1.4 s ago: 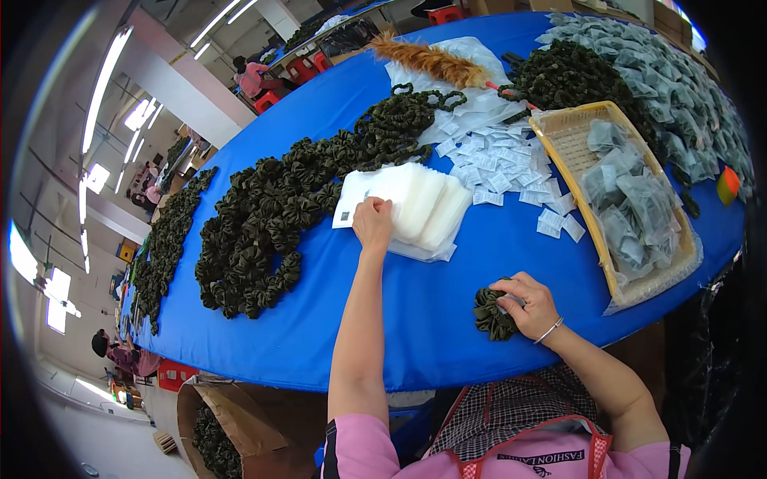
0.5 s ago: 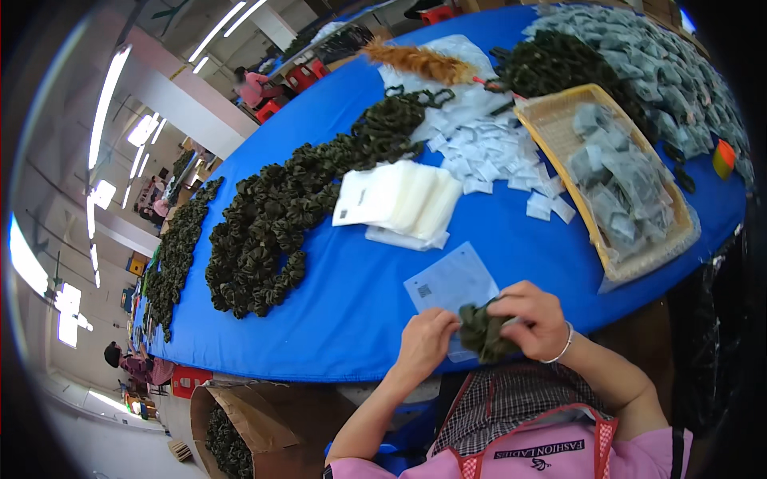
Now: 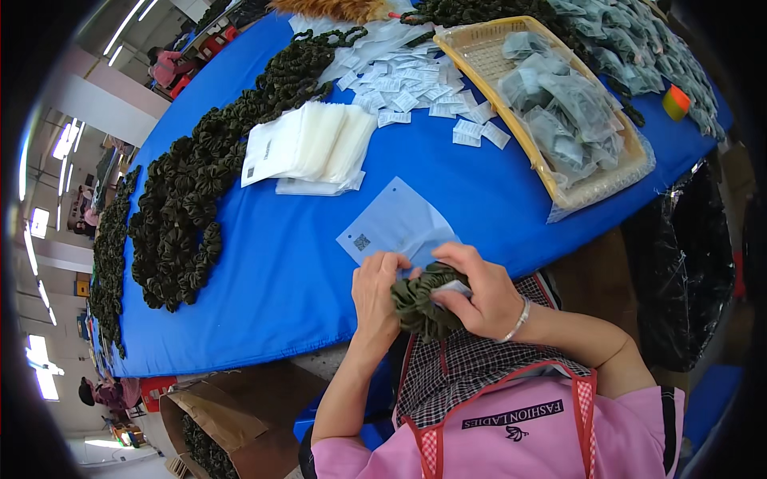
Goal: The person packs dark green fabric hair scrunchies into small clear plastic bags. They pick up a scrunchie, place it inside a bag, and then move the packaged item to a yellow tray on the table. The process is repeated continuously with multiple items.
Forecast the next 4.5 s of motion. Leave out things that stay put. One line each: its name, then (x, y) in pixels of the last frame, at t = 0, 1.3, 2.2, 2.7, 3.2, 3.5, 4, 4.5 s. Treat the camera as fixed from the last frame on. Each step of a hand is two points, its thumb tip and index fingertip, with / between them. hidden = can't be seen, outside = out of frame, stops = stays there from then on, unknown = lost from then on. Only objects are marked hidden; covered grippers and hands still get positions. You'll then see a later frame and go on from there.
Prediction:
dark green fabric scrunchie: (425, 302) (432, 227) (404, 226) (387, 226) (386, 218) (395, 224) (397, 214) (396, 212)
small clear plastic bag: (399, 234) (394, 199) (406, 229) (394, 232) (393, 230) (401, 233) (404, 225) (402, 225)
small white sachet: (452, 290) (453, 216) (418, 220) (390, 217) (391, 216) (402, 223) (401, 209) (398, 211)
left hand: (402, 270)/(402, 265) (425, 265)/(407, 257) (457, 282)/(428, 254) (430, 293)/(413, 260) (379, 266)/(369, 271) (390, 271)/(406, 279) (383, 254)/(399, 258) (386, 266)/(404, 267)
right hand: (438, 284)/(444, 250) (445, 209)/(450, 192) (416, 235)/(441, 197) (406, 247)/(431, 197) (441, 228)/(451, 222) (422, 291)/(420, 280) (421, 294)/(423, 287) (409, 297)/(407, 288)

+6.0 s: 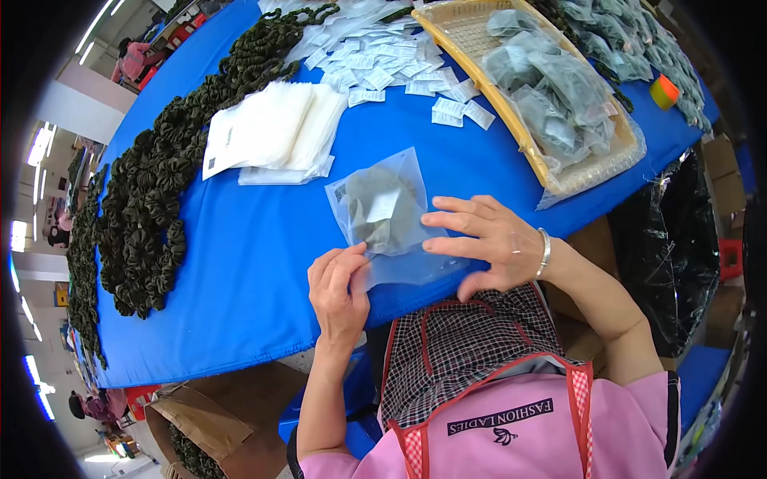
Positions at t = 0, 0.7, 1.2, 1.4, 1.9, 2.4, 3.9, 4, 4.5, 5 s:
dark green fabric scrunchie: (380, 208) (391, 219) (380, 230) (375, 232) (385, 230) (400, 227) (545, 123) stops
small clear plastic bag: (383, 216) (389, 224) (382, 230) (376, 235) (385, 234) (400, 230) (544, 126) stops
small white sachet: (382, 206) (398, 233) (395, 244) (389, 249) (407, 247) (419, 247) (565, 135) (565, 135) (565, 135) hidden
thin clear peel-off strip: (515, 245) (490, 244) (474, 226) (453, 222) (449, 219) (466, 214) (498, 256) (501, 252) (481, 299) (680, 223)
left hand: (364, 265)/(363, 260) (353, 260)/(358, 275) (352, 256)/(353, 267) (350, 260)/(354, 267) (359, 264)/(361, 272) (374, 254)/(372, 255) (391, 265)/(393, 267) (374, 264)/(376, 265) (469, 291)/(474, 285) (471, 278)/(470, 246)
right hand: (468, 282)/(433, 244) (434, 213)/(441, 227) (406, 225)/(428, 193) (391, 234)/(410, 199) (401, 200)/(400, 200) (413, 203)/(415, 202) (513, 245)/(511, 229) (527, 254)/(526, 228) (488, 303)/(486, 281) (679, 252)/(684, 234)

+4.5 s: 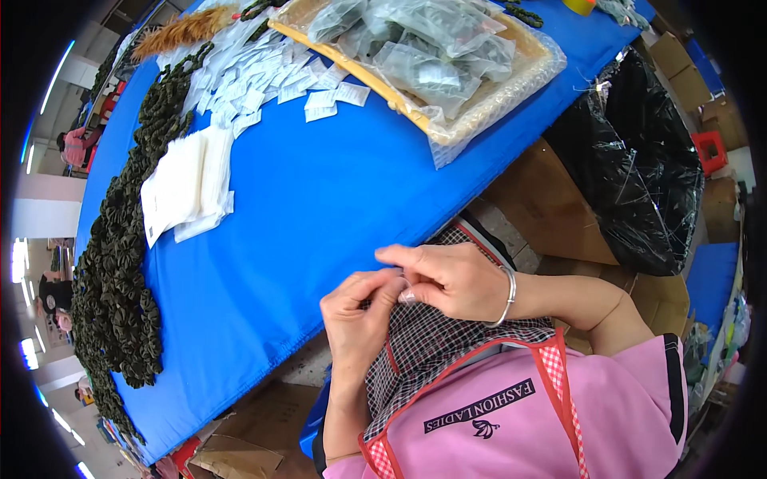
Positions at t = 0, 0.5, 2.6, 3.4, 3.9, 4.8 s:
thin clear peel-off strip: (401, 285) (638, 126) hidden hidden hidden hidden
bunch of thin dark green scrunchies: (165, 102) (165, 102) (180, 121) (221, 118) (187, 121) (187, 121)
left hand: (390, 279)/(393, 271) (384, 265)/(376, 232) unknown
right hand: (407, 287)/(392, 267) (646, 157)/(647, 137) (182, 115)/(178, 108) (174, 124)/(184, 111) (260, 46)/(271, 39) (237, 84)/(242, 63)

